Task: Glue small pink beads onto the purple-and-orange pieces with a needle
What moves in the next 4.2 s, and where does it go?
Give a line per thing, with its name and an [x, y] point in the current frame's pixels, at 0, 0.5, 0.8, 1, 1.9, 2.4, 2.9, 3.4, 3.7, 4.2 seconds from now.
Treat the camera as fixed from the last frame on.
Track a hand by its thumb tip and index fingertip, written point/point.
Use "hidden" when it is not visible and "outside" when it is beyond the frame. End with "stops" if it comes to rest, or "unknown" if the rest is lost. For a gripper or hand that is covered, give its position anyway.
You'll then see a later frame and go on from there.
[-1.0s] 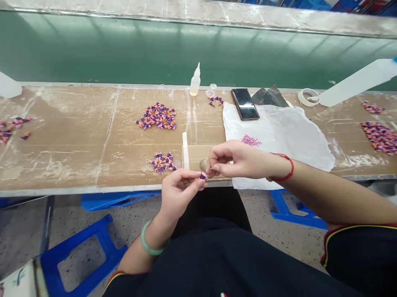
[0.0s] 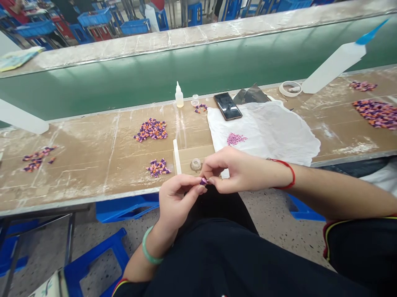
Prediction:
purple-and-orange piece: hidden hidden hidden hidden hidden [141, 141] [144, 140] [167, 156] [177, 162] [180, 168]
left hand: [205, 185]/[202, 184] [203, 182]/[199, 182] [203, 181]/[199, 181] [204, 179]/[200, 180] [151, 155]/[151, 154] [142, 142]/[139, 142] [149, 142]/[145, 142] [171, 156]/[160, 157] [181, 164]/[172, 163] [182, 168]/[176, 168]
right hand: [211, 183]/[213, 187] [210, 183]/[209, 186] [208, 181]/[209, 184] [207, 178]/[208, 182] [235, 147]/[229, 152] [241, 148]/[234, 153] [252, 144]/[245, 146] [237, 147]/[233, 149] [237, 147]/[231, 150] [232, 149]/[232, 152]

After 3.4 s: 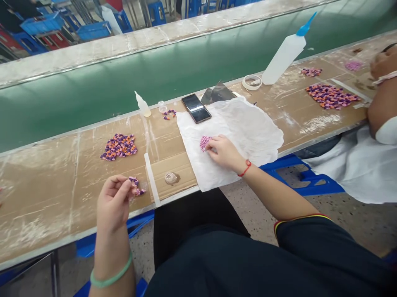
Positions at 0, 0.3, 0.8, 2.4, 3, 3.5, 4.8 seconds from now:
purple-and-orange piece: [131, 181] [144, 185] [148, 191] hidden hidden hidden outside
left hand: [134, 181]/[125, 182] [146, 188]/[139, 187] [150, 192]/[145, 191] [175, 261]/[173, 264] outside unknown
right hand: [211, 150]/[207, 153] [211, 151]/[206, 155] [207, 153]/[207, 157] [174, 269]/[178, 248] outside unknown

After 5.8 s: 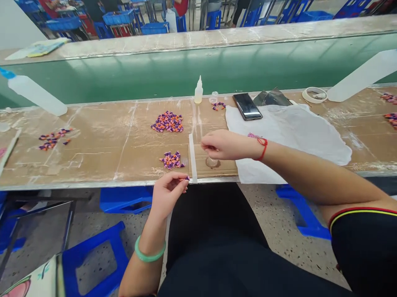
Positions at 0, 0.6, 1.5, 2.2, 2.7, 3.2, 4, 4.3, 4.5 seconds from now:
purple-and-orange piece: [185, 178] [190, 167] [223, 172] [231, 168] [231, 168] [196, 164] [188, 169] stops
left hand: [192, 182]/[187, 180] [195, 179]/[196, 177] [218, 187]/[214, 181] [218, 182]/[217, 179] [220, 180]/[214, 178] [190, 170]/[193, 172] [174, 128]/[177, 130] [167, 124]/[169, 127] [170, 130]/[168, 132]
right hand: [209, 151]/[212, 152] [216, 155]/[222, 158] [218, 180]/[227, 183] [227, 176]/[231, 184] [224, 174]/[228, 184] [246, 156]/[243, 158] [253, 149]/[249, 156] [253, 150]/[249, 157] [267, 148]/[264, 153]

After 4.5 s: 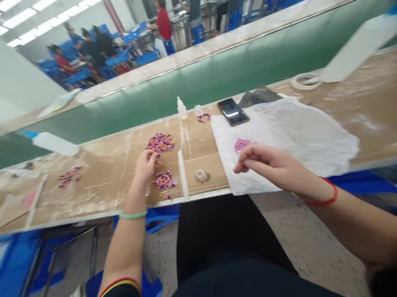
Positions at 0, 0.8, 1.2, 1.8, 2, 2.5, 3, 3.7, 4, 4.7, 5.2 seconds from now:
purple-and-orange piece: [156, 155] [181, 209] [171, 192] [221, 200] [223, 205] hidden hidden hidden hidden hidden hidden
left hand: [159, 153]/[157, 156] [179, 209]/[180, 215] [170, 193]/[170, 194] [231, 203]/[228, 177] [234, 208]/[232, 180] [231, 210]/[229, 196] [224, 191]/[222, 200] [223, 199]/[218, 206] [223, 199]/[216, 207] [214, 196]/[217, 206] [198, 185]/[193, 194]
right hand: [241, 162]/[243, 166] [242, 158]/[244, 161] [241, 157]/[243, 160] [228, 178]/[233, 183] [228, 182]/[230, 188] [227, 190]/[225, 198] [221, 192]/[225, 195] [226, 197]/[230, 205] [224, 197]/[226, 207] [221, 198]/[222, 202] [210, 178]/[216, 180]

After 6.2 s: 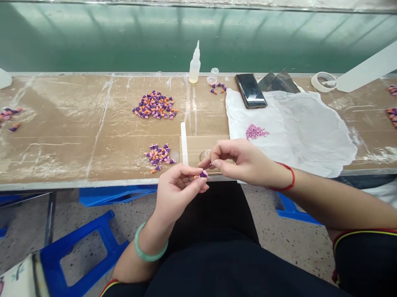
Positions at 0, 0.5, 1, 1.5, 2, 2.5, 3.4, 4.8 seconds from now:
purple-and-orange piece: [202, 174] [215, 183] [219, 185] [219, 182] [220, 183] [232, 183] hidden hidden
thin needle: [209, 167] [222, 183] [226, 186] [227, 182] [227, 178] hidden hidden hidden
left hand: [211, 179]/[201, 176] [222, 190]/[211, 183] [227, 193]/[214, 186] [227, 190]/[215, 186] [224, 187]/[220, 181] [231, 187]/[236, 185] [151, 128]/[152, 128] [170, 178]/[163, 180]
right hand: [213, 165]/[218, 169] [223, 183]/[229, 190] [227, 185]/[234, 194] [226, 183]/[235, 194] [234, 177]/[229, 183] [243, 180]/[243, 191] [264, 148]/[256, 152] [252, 140]/[250, 142]

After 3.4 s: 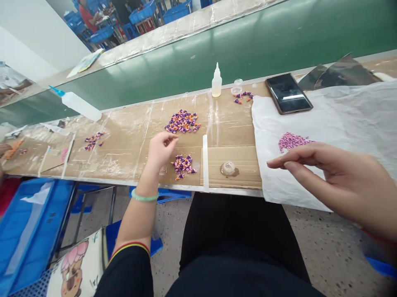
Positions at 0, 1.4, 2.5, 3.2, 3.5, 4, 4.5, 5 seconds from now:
purple-and-orange piece: hidden [179, 184] hidden [256, 196] [249, 196] [237, 196] [218, 188] [216, 188]
left hand: [177, 141]/[178, 141] [188, 186]/[182, 187] [265, 187]/[263, 195] [263, 190]/[255, 197] [263, 189]/[251, 196] [249, 189]/[252, 199] [222, 190]/[220, 191] [221, 191]/[219, 190]
right hand: [287, 165]/[277, 168] [288, 152]/[285, 154] [273, 183]/[273, 195] [269, 187]/[273, 200] [268, 192]/[267, 200] [261, 194]/[262, 200] [241, 167]/[247, 170] [233, 163]/[239, 167]

